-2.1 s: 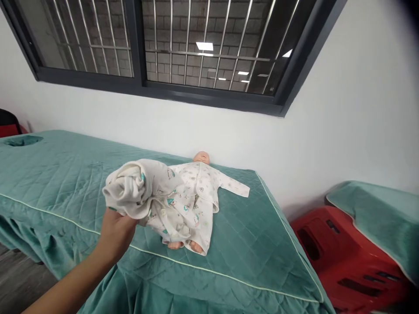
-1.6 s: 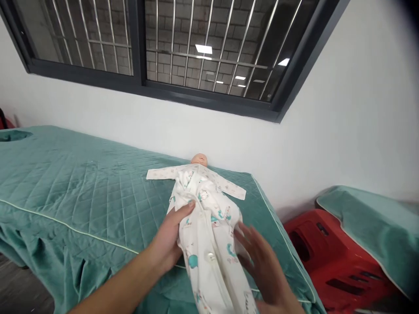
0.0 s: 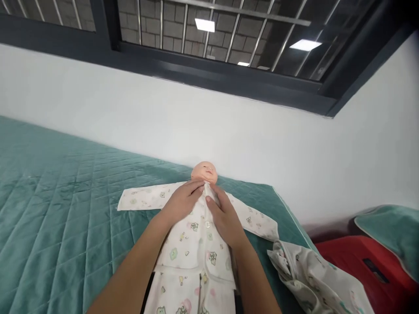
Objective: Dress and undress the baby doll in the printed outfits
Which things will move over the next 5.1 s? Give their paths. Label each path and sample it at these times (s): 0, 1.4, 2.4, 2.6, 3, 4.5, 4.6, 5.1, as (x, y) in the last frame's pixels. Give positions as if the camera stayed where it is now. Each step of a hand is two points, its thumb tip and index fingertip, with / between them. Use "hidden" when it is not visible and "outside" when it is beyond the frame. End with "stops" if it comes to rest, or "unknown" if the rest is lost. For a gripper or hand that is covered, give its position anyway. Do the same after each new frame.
left hand: (203, 187)/(210, 182) (208, 190)/(211, 196) (208, 198)/(211, 200) (209, 198)/(211, 199) (210, 200)/(212, 200) (206, 225)/(209, 225) stops
right hand: (208, 196)/(207, 182) (214, 195)/(214, 194) (211, 200)/(216, 200) (211, 200)/(217, 199) (212, 200)/(216, 198) (211, 227)/(214, 201) (210, 226)/(214, 200) (209, 224)/(213, 201)

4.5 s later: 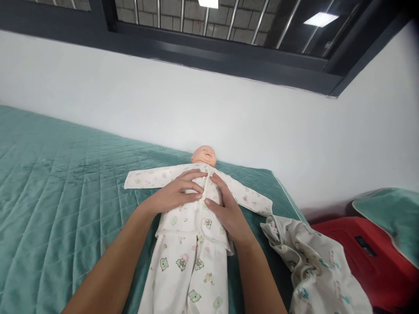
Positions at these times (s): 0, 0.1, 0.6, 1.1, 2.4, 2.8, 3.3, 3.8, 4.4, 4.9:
white printed button-up baby top: (198, 206) (199, 205) (197, 206) (197, 206) (198, 208) (198, 206) (221, 194) (227, 199) (225, 202) (168, 194)
left hand: (203, 196)/(206, 197) (202, 197)/(206, 198) (203, 199)/(207, 197) (202, 199)/(207, 196) (204, 198)/(212, 194) (204, 197)/(204, 196) (175, 164)/(173, 166) (179, 172)/(177, 172) (178, 173)/(178, 167) (161, 172)/(165, 166)
right hand: (207, 200)/(212, 178) (207, 199)/(211, 177) (206, 197)/(210, 179) (205, 196)/(210, 180) (214, 193)/(214, 180) (205, 195)/(210, 192) (239, 184)/(234, 189) (233, 189)/(235, 191) (226, 187)/(227, 178) (231, 193)/(223, 178)

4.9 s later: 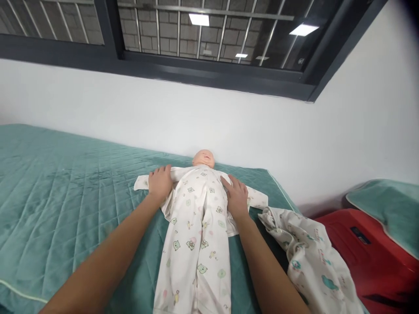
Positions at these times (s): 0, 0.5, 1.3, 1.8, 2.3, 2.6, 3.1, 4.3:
white printed button-up baby top: (174, 194) (170, 193) (168, 197) (169, 200) (169, 199) (172, 198) (177, 199) (174, 202)
baby doll: (200, 201) (200, 201) (200, 201) (198, 194) (202, 196) (202, 197) (211, 197) (209, 197)
left hand: (168, 175)/(170, 169) (161, 172)/(162, 169) (165, 173)/(163, 170) (165, 173)/(164, 169) (164, 171)/(165, 168) (159, 172)/(164, 168) (159, 177)/(165, 172) (169, 181)/(176, 169)
right hand: (231, 189)/(222, 177) (226, 186)/(226, 176) (234, 189)/(233, 179) (178, 178)/(175, 170) (167, 177)/(167, 175) (171, 178)/(167, 174) (182, 173)/(179, 170) (240, 187)/(238, 181)

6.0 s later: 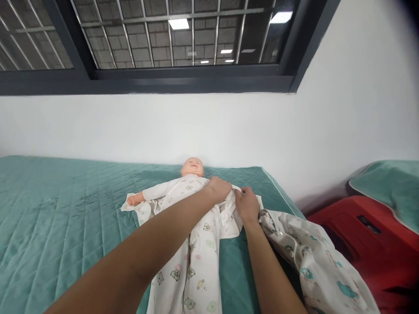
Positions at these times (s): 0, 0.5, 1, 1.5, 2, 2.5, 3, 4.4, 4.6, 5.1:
white printed button-up baby top: (228, 214) (223, 209) (226, 213) (138, 214) stops
white printed baby pants: (193, 249) (193, 249) (193, 249) (193, 249) (193, 249) (193, 249) (181, 246) (182, 256) (182, 258) (182, 263)
baby doll: (192, 205) (182, 198) (185, 204) (178, 204) stops
left hand: (225, 195)/(226, 188) (213, 182)/(217, 176) (223, 196)/(223, 187) (170, 188)/(174, 184) (163, 190)/(168, 193) (172, 185)/(174, 177) (175, 191)/(178, 180) (170, 202)/(175, 208) (169, 203)/(174, 210) (170, 204)/(175, 205)
right hand: (238, 190)/(239, 190) (244, 188)/(246, 188) (245, 188)/(244, 185) (224, 188)/(222, 184) (206, 193)/(207, 200) (206, 191)/(207, 195) (206, 192)/(207, 195) (185, 212)/(191, 192) (185, 212)/(192, 201) (191, 214)/(189, 214)

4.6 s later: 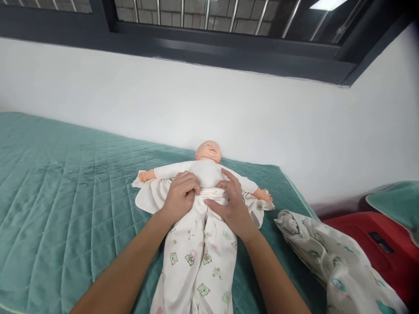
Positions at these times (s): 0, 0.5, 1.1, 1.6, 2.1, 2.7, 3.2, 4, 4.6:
white printed baby pants: (198, 248) (198, 252) (198, 255) (198, 262) (195, 268) (197, 237) (199, 242) (193, 253) (195, 255)
left hand: (191, 189)/(197, 197) (193, 190)/(199, 192) (194, 184)/(188, 198) (175, 205)/(170, 221) (187, 220)/(178, 218) (192, 196)/(185, 198) (185, 237)/(177, 242) (176, 273)/(173, 260) (175, 270)/(174, 251)
right hand: (208, 201)/(216, 190) (213, 204)/(213, 204) (210, 203)/(212, 199) (214, 204)/(215, 205) (212, 236)/(215, 235) (212, 207)/(212, 205) (216, 219)/(211, 211) (214, 245)/(207, 231) (215, 282)/(217, 258)

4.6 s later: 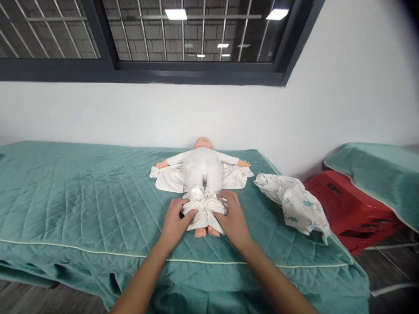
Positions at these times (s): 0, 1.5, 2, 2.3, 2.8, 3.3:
white printed baby pants: (205, 208) (206, 209) (205, 207) (204, 208) (205, 233) (205, 280)
left hand: (194, 209)/(191, 203) (194, 205)/(191, 198) (204, 228)/(198, 196) (202, 223)/(200, 199) (193, 231)/(198, 212) (179, 212)/(178, 207)
right hand: (219, 210)/(217, 198) (215, 205)/(211, 192) (210, 204)/(209, 190) (208, 240)/(204, 202) (220, 234)/(207, 215) (233, 279)/(211, 242)

